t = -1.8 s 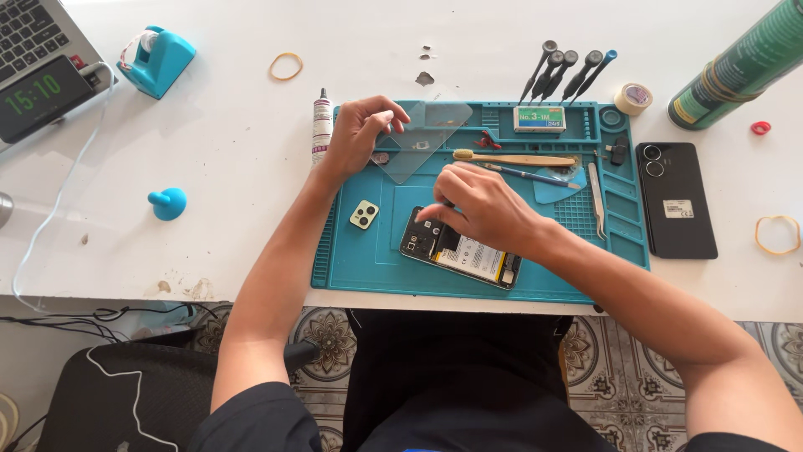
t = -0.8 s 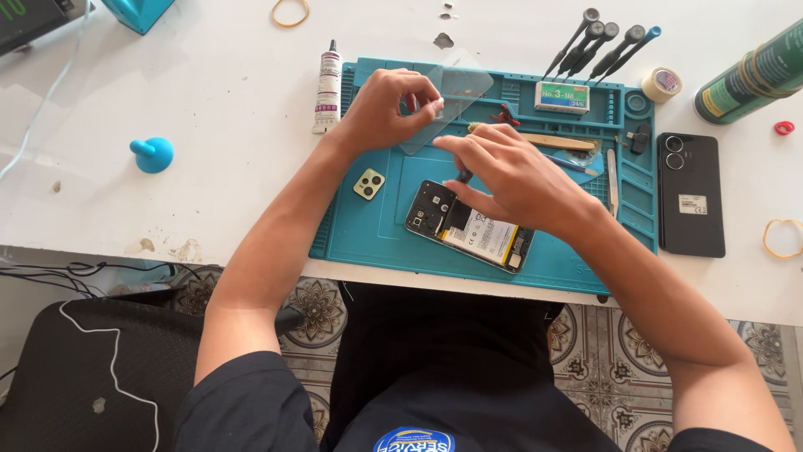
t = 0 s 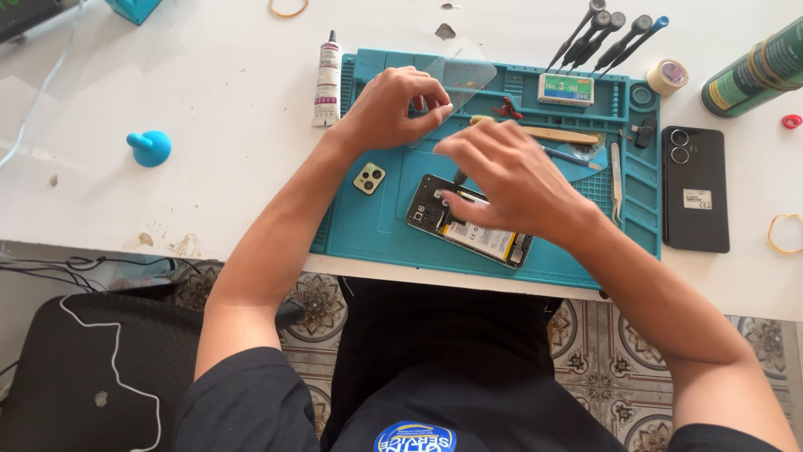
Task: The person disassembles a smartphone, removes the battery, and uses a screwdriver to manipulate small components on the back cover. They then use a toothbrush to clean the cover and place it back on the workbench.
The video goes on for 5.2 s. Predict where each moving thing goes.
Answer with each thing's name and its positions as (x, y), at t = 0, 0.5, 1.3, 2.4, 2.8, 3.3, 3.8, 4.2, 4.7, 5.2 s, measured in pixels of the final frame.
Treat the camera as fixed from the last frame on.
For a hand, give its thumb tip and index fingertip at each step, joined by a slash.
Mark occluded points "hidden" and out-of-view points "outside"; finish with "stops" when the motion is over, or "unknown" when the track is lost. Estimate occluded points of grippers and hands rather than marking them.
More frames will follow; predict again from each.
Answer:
left hand: (445, 110)/(444, 107) (438, 171)/(463, 141) (441, 203)/(458, 169) (455, 143)/(452, 137) (460, 143)/(451, 137) (460, 156)/(459, 145) (464, 191)/(468, 173) (468, 197)/(464, 173) stops
right hand: (449, 193)/(447, 151) (460, 165)/(437, 126) (448, 185)/(436, 171) (469, 152)/(456, 131) (470, 150)/(461, 132) (468, 154)/(460, 132) (461, 164)/(454, 136) (461, 167)/(452, 140) (460, 165)/(453, 139) (463, 165)/(460, 143)

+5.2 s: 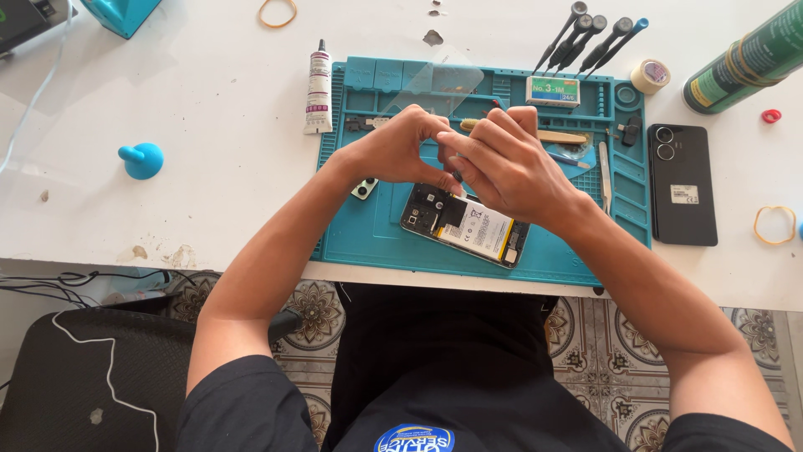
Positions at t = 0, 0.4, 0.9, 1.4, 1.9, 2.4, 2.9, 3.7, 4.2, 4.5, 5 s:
black precision screwdriver: (452, 167) (494, 130) (490, 133) (463, 162) (456, 165) (457, 165) (453, 168) (452, 152) hidden hidden hidden
left hand: (458, 194)/(454, 170) (464, 164)/(467, 144) (466, 159)/(462, 156) (460, 151)/(459, 147) (465, 148)/(462, 143) (472, 147)/(466, 139) (468, 151)/(466, 139) (457, 139)/(457, 133) (461, 146)/(463, 134) (464, 145)/(468, 132) (466, 142)/(459, 133)
right hand: (449, 165)/(446, 144) (498, 99)/(495, 83) (491, 105)/(490, 86) (461, 152)/(473, 136) (455, 164)/(469, 148) (455, 173)/(461, 147) (449, 168)/(457, 151) (439, 157)/(454, 157) (443, 186)/(489, 166) (438, 174)/(489, 159) (442, 188)/(496, 161)

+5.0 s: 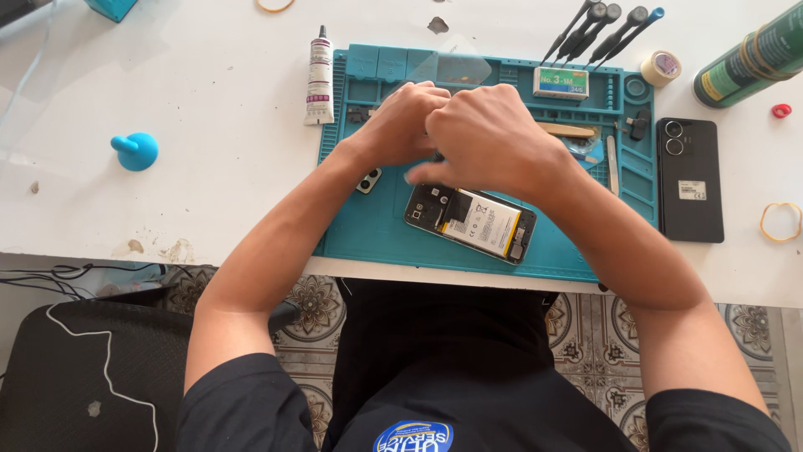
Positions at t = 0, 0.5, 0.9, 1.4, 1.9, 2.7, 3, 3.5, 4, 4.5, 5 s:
black precision screwdriver: hidden (478, 136) (440, 150) (459, 135) (441, 148) (477, 120) (454, 155) hidden hidden hidden (435, 171)
left hand: (450, 139)/(443, 129) (456, 118)/(457, 118) (439, 130)/(439, 122) (454, 121)/(452, 122) (438, 129)/(438, 122) (466, 140)/(465, 134) (455, 138)/(455, 132) (450, 140)/(449, 130) (452, 135)/(449, 128) (451, 137)/(456, 126) (453, 134)/(456, 128)
right hand: (424, 184)/(477, 158) (473, 142)/(491, 117) (436, 166)/(463, 156) (455, 149)/(467, 127) (438, 162)/(464, 153) (473, 127)/(499, 99) (455, 157)/(480, 133) (432, 175)/(462, 160) (427, 175)/(460, 163) (448, 181)/(454, 159) (441, 197)/(456, 156)

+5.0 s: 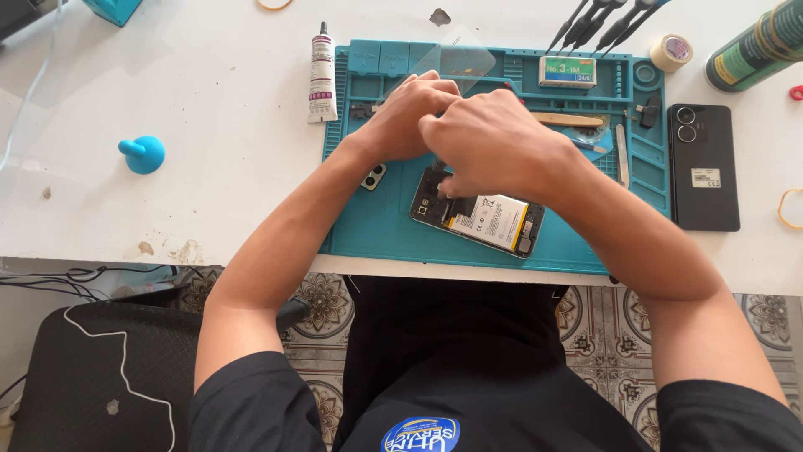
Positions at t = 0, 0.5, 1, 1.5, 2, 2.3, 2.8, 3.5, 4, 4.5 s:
black precision screwdriver: (439, 166) (462, 141) (483, 119) hidden hidden hidden hidden hidden hidden hidden
left hand: (457, 128)/(460, 122) (461, 129)/(463, 121) (474, 138)/(474, 128) (456, 137)/(465, 126) (459, 133)/(470, 118) (455, 135)/(472, 122) (464, 133)/(474, 129) (465, 136)/(476, 127) (465, 136)/(472, 126) (458, 148)/(473, 124)
right hand: (446, 192)/(460, 150) (453, 150)/(481, 135) (488, 111)/(518, 99) (438, 177)/(473, 157) (424, 197)/(463, 185) (419, 201)/(463, 189) (466, 210)/(448, 178) (419, 201)/(445, 174) (447, 182)/(488, 170) (434, 203)/(474, 187)

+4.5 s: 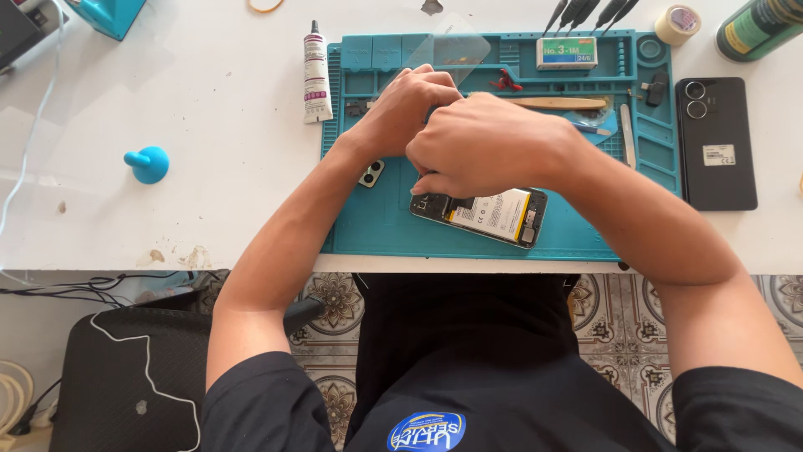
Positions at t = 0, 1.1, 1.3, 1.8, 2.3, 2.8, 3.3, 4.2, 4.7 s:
black precision screwdriver: hidden (484, 104) (475, 101) (453, 148) (450, 162) hidden hidden hidden hidden
left hand: (447, 136)/(461, 111) (464, 131)/(470, 116) (466, 127)/(463, 122) (453, 137)/(454, 127) (453, 151)/(461, 117) (455, 129)/(461, 119) stops
right hand: (421, 191)/(459, 173) (484, 101)/(503, 79) (477, 95)/(496, 75) (452, 167)/(468, 154) (458, 173)/(463, 163) (454, 178)/(460, 165) (446, 195)/(477, 168) (459, 168)/(484, 165) (452, 172)/(473, 168)

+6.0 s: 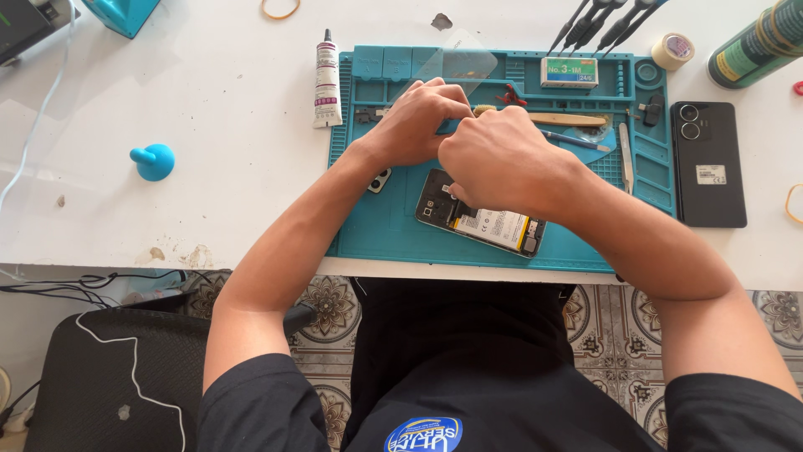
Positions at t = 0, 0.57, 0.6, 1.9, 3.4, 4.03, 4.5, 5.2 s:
black precision screwdriver: hidden hidden hidden (511, 108) (492, 128) hidden hidden hidden
left hand: (469, 144)/(474, 126) (465, 144)/(471, 127) (466, 144)/(471, 127) (489, 141)/(487, 131) (483, 145)/(480, 140) stops
right hand: (460, 189)/(485, 176) (460, 193)/(475, 172) (461, 190)/(475, 171) (523, 108)/(544, 90) (495, 122)/(522, 109) (472, 210)/(501, 200) (476, 208)/(501, 201) (477, 215)/(481, 215)

